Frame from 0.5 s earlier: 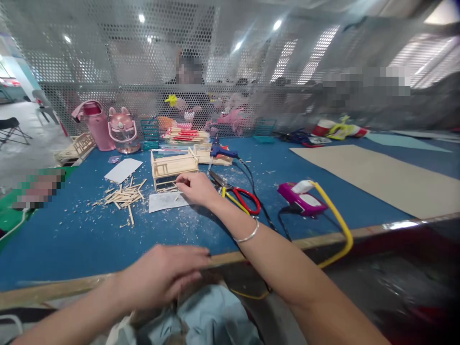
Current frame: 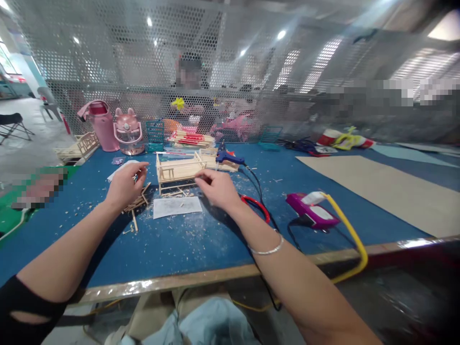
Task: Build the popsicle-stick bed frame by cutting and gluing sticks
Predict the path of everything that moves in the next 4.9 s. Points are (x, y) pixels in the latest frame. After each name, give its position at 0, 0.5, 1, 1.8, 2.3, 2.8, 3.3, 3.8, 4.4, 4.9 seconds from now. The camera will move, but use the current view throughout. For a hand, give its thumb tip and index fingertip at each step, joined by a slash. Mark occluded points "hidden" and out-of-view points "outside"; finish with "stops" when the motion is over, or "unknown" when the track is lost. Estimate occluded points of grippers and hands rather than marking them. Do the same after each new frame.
scissors with red and yellow handles: (250, 205) (233, 200) (253, 210) (197, 320) (287, 324) (258, 235) (245, 194) (248, 196) (252, 199) (252, 199)
left hand: (145, 172)/(148, 164) (160, 185)/(157, 167) (158, 184)/(157, 168) (151, 181)/(151, 167) (152, 183)/(150, 169) (154, 184)/(153, 170) (156, 185)/(156, 171) (134, 165)/(133, 160) (127, 178)/(129, 178) (162, 190)/(155, 188)
right hand: (199, 179)/(195, 179) (245, 206)/(234, 196) (247, 215)/(236, 189) (203, 330)/(176, 298) (290, 336)/(250, 295) unknown

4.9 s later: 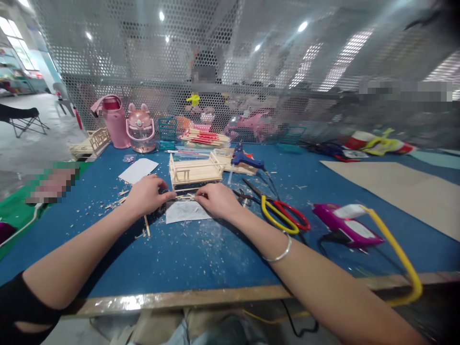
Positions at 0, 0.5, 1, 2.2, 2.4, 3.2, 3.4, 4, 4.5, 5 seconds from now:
wooden stick bed frame: (195, 172) (195, 172) (195, 172) (195, 172) (195, 172) (191, 169) (194, 167) (196, 158) (140, 153) (139, 155)
thin wooden stick: (185, 196) (193, 189) (189, 191) (189, 199) (188, 189) hidden hidden hidden hidden hidden
left hand: (175, 192)/(168, 190) (175, 189)/(170, 194) (173, 191)/(168, 195) (188, 200)/(181, 208) (178, 184)/(175, 186) (171, 179)/(169, 172) (174, 167)/(171, 161) (192, 164)/(194, 165) (134, 156)/(137, 156) (129, 158)/(133, 158)
right hand: (196, 197)/(196, 198) (216, 191)/(215, 194) (208, 200)/(205, 203) (195, 204)/(193, 206) (197, 200)/(193, 202) (215, 168)/(211, 170) (224, 163)/(221, 166) (222, 168)/(219, 171) (190, 216)/(187, 218) (202, 224)/(211, 210)

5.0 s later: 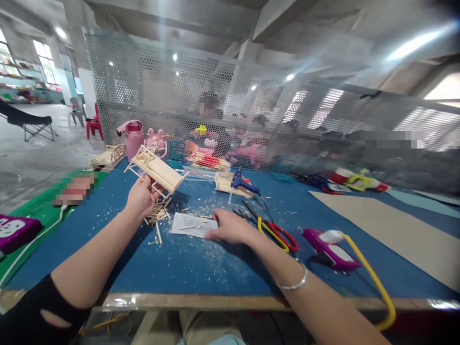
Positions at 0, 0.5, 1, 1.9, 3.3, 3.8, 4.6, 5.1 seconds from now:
wooden stick bed frame: (157, 172) (151, 169) (144, 165) (157, 165) (207, 195) (203, 196) stops
white rectangular paper strip: (194, 226) (203, 194) (177, 210) (206, 222) (202, 228) stops
left hand: (150, 174)/(154, 174) (144, 172)/(146, 172) (139, 169)/(140, 169) (149, 163)/(151, 169) (187, 192)/(183, 188) (183, 194)/(183, 189) stops
right hand: (206, 237)/(215, 225) (210, 206)/(208, 204) (187, 219)/(179, 212) (216, 222)/(225, 222) (221, 203)/(220, 190) (217, 206)/(220, 196) (210, 215)/(224, 181) (209, 213)/(223, 182)

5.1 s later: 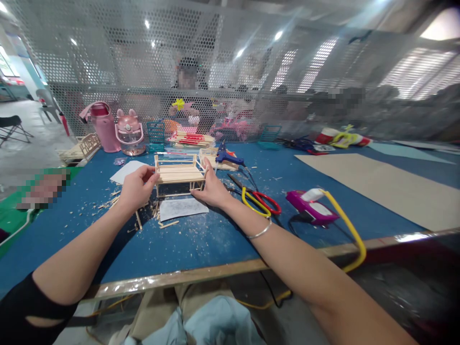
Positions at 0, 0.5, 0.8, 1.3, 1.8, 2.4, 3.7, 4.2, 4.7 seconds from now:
left hand: (159, 175)/(157, 173) (151, 171)/(151, 164) (121, 196)/(122, 196) (124, 200)/(127, 200) (120, 195)/(122, 196) (125, 192)/(125, 193) (186, 194)/(186, 197) (183, 190)/(183, 191) (182, 190)/(182, 191)
right hand: (192, 191)/(203, 157) (195, 192)/(201, 159) (204, 181)/(208, 173) (202, 175)/(199, 168) (203, 172)/(199, 168) (202, 172)/(200, 171) (201, 174)/(200, 173) (200, 174)/(198, 173) (198, 175)/(196, 174)

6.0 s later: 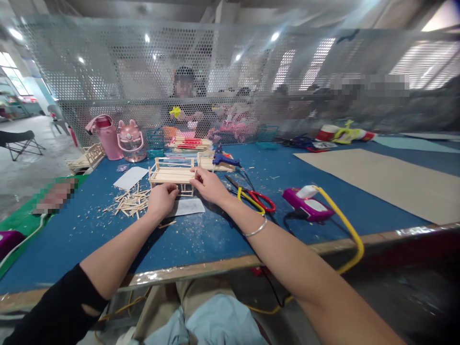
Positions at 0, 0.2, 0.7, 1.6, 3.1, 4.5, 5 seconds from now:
left hand: (177, 190)/(178, 191) (174, 190)/(176, 191) (175, 190)/(176, 192) (177, 188)/(178, 191) (132, 211)/(132, 211) (177, 190)/(177, 193) (178, 191)/(178, 194)

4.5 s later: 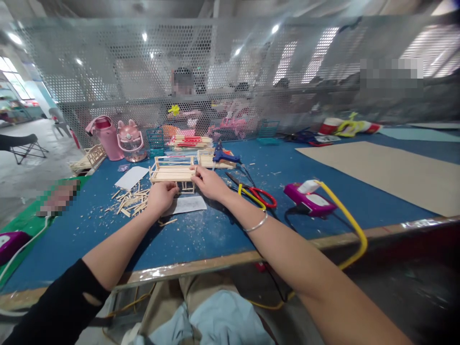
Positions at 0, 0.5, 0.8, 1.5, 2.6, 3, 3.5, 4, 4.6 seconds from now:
left hand: (178, 188)/(178, 191) (178, 189)/(179, 192) (157, 176)/(159, 176) (130, 205)/(131, 203) (170, 185)/(169, 192) (178, 187)/(179, 191) stops
right hand: (193, 177)/(189, 173) (192, 177)/(188, 172) (192, 177)/(189, 173) (192, 177)/(188, 170) (192, 177)/(189, 171) (193, 177)/(188, 171) (193, 177)/(189, 170) (219, 152)/(216, 153) (227, 205)/(232, 211)

